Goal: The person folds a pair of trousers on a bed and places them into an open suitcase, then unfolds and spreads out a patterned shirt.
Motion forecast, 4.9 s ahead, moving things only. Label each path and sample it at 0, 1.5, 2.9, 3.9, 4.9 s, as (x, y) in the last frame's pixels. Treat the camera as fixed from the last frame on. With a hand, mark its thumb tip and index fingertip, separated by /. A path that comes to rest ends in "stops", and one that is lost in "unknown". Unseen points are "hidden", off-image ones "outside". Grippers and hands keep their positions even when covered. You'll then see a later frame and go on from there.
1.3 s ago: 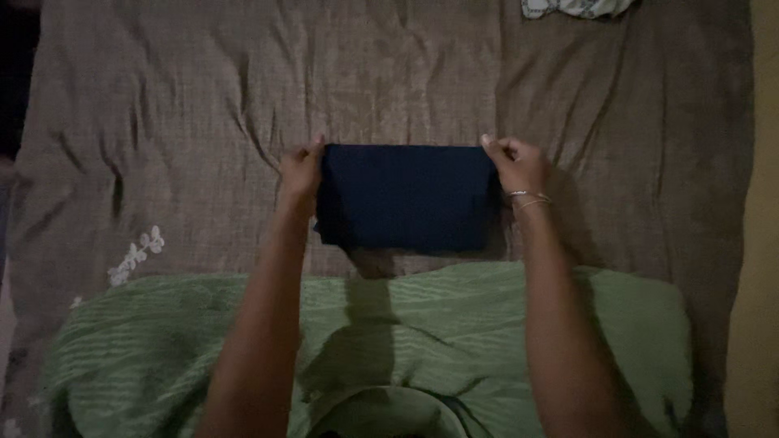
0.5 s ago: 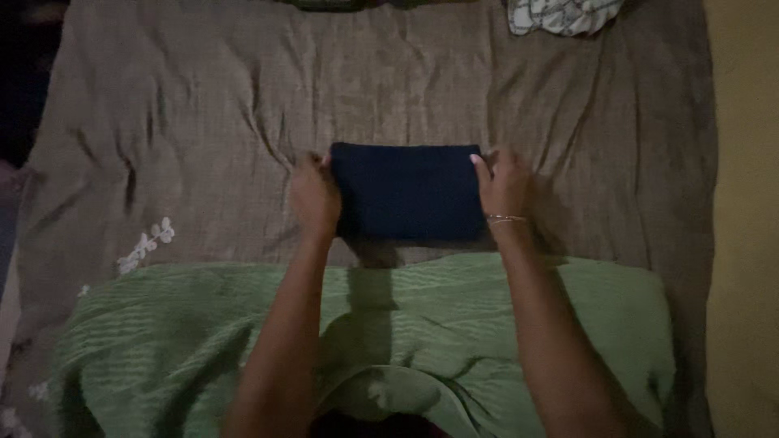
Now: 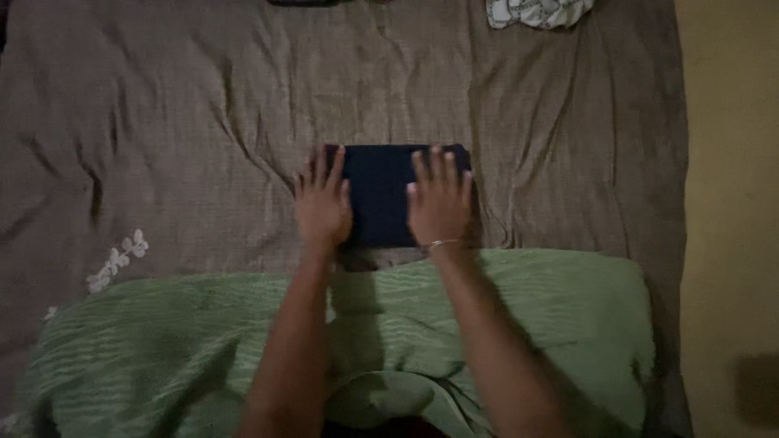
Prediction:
navy folded trousers: (392, 195) (363, 195) (353, 197) (353, 197) (366, 195)
left hand: (345, 179)/(338, 147) (305, 216)/(320, 201) (246, 219)/(234, 221) outside (317, 175)/(291, 179)
right hand: (411, 184)/(422, 153) (438, 213)/(417, 195) (430, 196)/(442, 173) (150, 273)/(134, 251) (423, 156)/(440, 167)

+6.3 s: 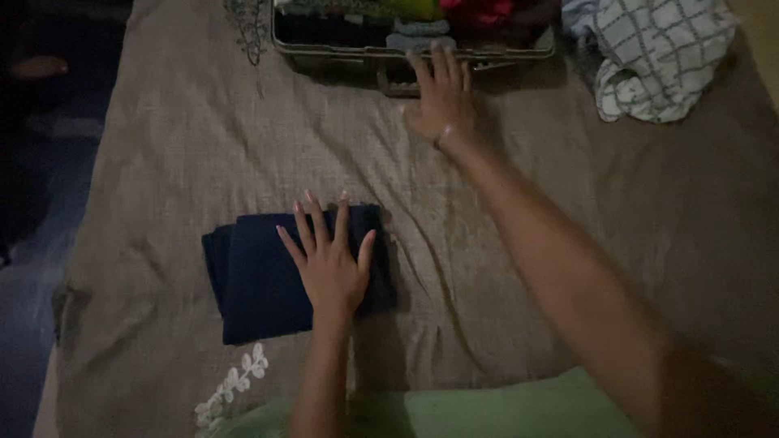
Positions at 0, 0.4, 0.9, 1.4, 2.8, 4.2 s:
navy folded trousers: (298, 273) (301, 261) (286, 264) (286, 224) (407, 144) (506, 53)
open suitcase: (414, 30) (417, 1) (452, 21) (456, 8) stops
left hand: (372, 230)/(341, 195) (370, 224)/(341, 201) (362, 242)/(345, 199) (216, 232)/(212, 241) (357, 141)/(301, 116) (514, 43)/(501, 9)
right hand: (404, 108)/(414, 51) (410, 103)/(418, 42) (436, 191)/(429, 131) (352, 228)/(369, 207) (490, 158)/(507, 131) (514, 16)/(526, 2)

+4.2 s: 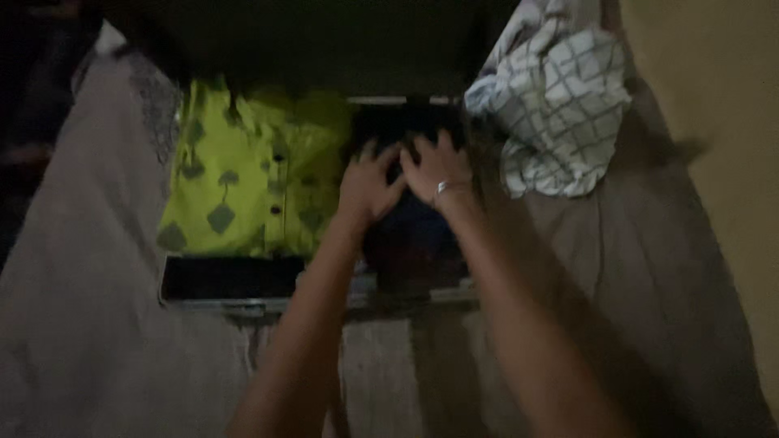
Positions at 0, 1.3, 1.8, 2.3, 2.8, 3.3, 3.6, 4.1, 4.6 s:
navy folded trousers: (409, 176) (316, 101) stops
open suitcase: (319, 170) (286, 117) (277, 93) (257, 136) stops
white and grey geometric-patterned shirt: (484, 97) (484, 97) (470, 101) (462, 185) (424, 313) outside (346, 352) (336, 410) outside
left hand: (410, 171)/(398, 142) (315, 219)/(283, 184) (317, 179)/(282, 139) (320, 333)/(293, 295) (349, 396)/(334, 349) outside/(248, 394) (200, 392)/(222, 377) outside/(244, 407) outside/(169, 435)
right hand: (403, 153)/(418, 135) (363, 251)/(364, 190) (461, 153)/(468, 125) (473, 282)/(473, 242) outside/(362, 390) outside (362, 418)/(353, 382) outside/(384, 411) outside/(391, 415)

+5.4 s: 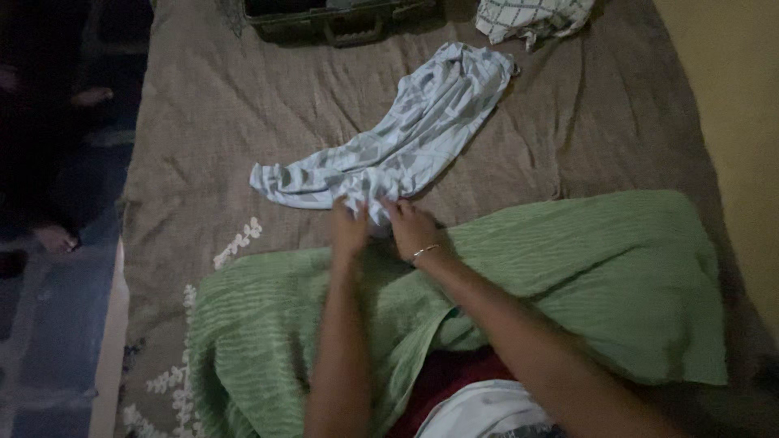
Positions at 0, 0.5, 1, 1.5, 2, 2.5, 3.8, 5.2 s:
white and grey geometric-patterned shirt: (396, 144) (402, 145) (349, 172) (337, 9) (357, 112) (350, 125) (366, 116) (348, 142)
left hand: (364, 203)/(343, 197) (318, 192)/(311, 184) (201, 217)/(187, 209) (84, 1)/outside (243, 205)/(232, 206) (238, 207)/(245, 214) (254, 193)/(237, 194) (168, 244)/(172, 251)
right hand: (398, 225)/(387, 198) (388, 194)/(381, 186) (465, 110)/(455, 106) outside (514, 138)/(508, 135) (468, 188)/(472, 185) (494, 178)/(518, 184) (500, 192)/(494, 172)

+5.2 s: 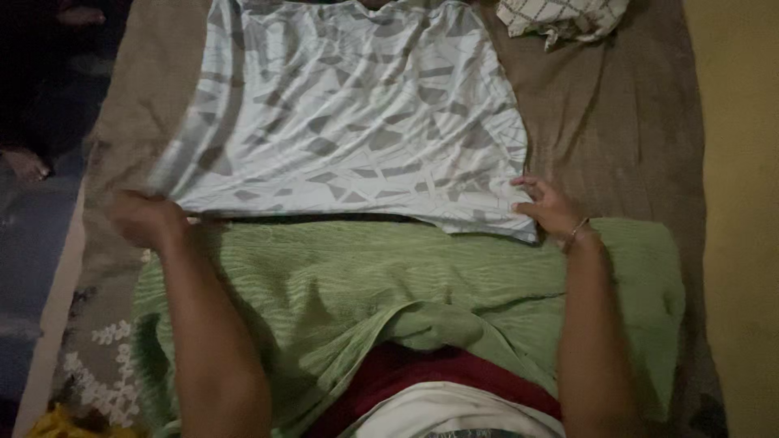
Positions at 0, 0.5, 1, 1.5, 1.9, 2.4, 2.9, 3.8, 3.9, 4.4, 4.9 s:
white and grey geometric-patterned shirt: (359, 119) (358, 126) (351, 125) (344, 136) (344, 133) (359, 146) (359, 146) (350, 153) (339, 150) (350, 123) (352, 140)
left hand: (143, 192)/(146, 200) (162, 225)/(153, 222) (246, 161)/(225, 143) (277, 135)/(246, 120) (294, 102)/(260, 75) outside outside (418, 57)/(418, 33) (423, 52)/(418, 20) (453, 1)/outside (348, 26)/(346, 2)
right hand: (510, 206)/(509, 183) (501, 238)/(496, 235) (506, 121)/(517, 123) (513, 123)/(526, 119) (490, 96)/(498, 80) (403, 20)/outside outside (466, 39)/(483, 48) (462, 27)/(470, 32) outside (456, 76)/(461, 44)

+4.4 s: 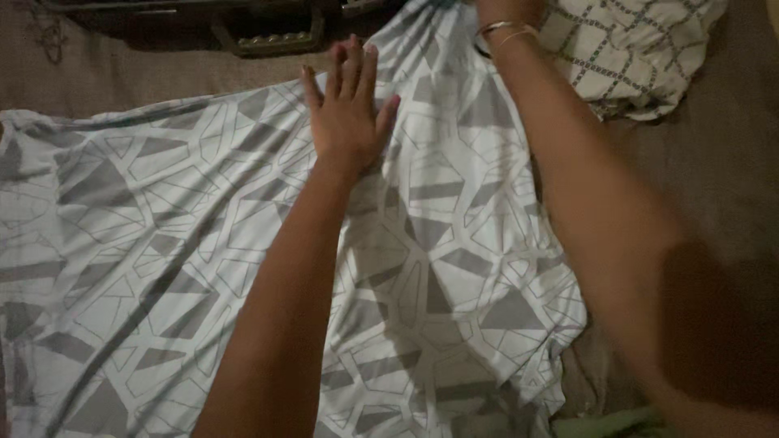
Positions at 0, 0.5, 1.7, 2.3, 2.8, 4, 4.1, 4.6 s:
white and grey geometric-patterned shirt: (286, 255) (293, 277) (339, 265) (347, 237) (300, 278) (296, 250) (303, 256) (299, 275)
left hand: (394, 94)/(370, 44) (242, 155)/(233, 116) (83, 196)/(73, 207) (79, 157)/(71, 163) (42, 258)/(30, 276) (73, 364)/(50, 374) (70, 370)/(44, 381) (254, 347)/(248, 348)
right hand: outside/(481, 2) (420, 192)/(418, 144) (473, 115)/(491, 107) (499, 98)/(527, 97) (482, 176)/(498, 168) (521, 218)/(546, 235) (528, 226)/(551, 232) (336, 324)/(341, 305)

